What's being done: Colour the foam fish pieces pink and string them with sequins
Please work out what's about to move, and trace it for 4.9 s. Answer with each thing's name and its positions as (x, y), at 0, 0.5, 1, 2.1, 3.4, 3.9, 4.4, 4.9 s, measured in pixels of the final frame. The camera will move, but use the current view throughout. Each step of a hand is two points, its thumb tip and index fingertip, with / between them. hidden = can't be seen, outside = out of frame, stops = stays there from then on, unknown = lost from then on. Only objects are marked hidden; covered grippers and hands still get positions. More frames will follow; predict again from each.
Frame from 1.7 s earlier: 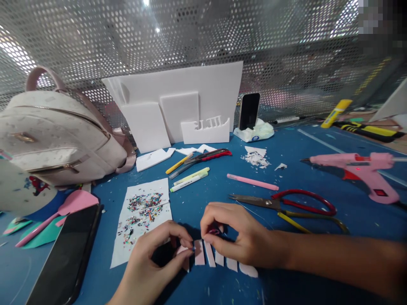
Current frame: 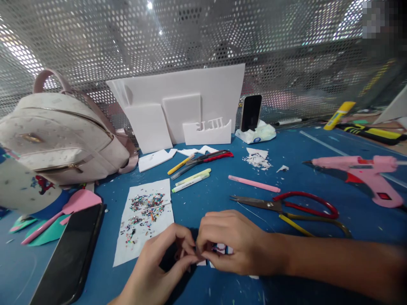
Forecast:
thin pink string: (209, 248) (211, 239) (205, 238) (187, 205) (190, 235) (194, 230) stops
left hand: (196, 251)/(193, 254) (191, 250)/(199, 254) (173, 230)/(174, 231) (152, 198)/(142, 192) (187, 253)/(194, 252) (157, 212)/(159, 210) (152, 211)/(153, 213) (152, 209)/(151, 213)
right hand: (204, 255)/(206, 257) (210, 246)/(204, 247) (205, 242)/(196, 236) (210, 202)/(204, 204) (203, 257)/(200, 254) (206, 227)/(207, 233) stops

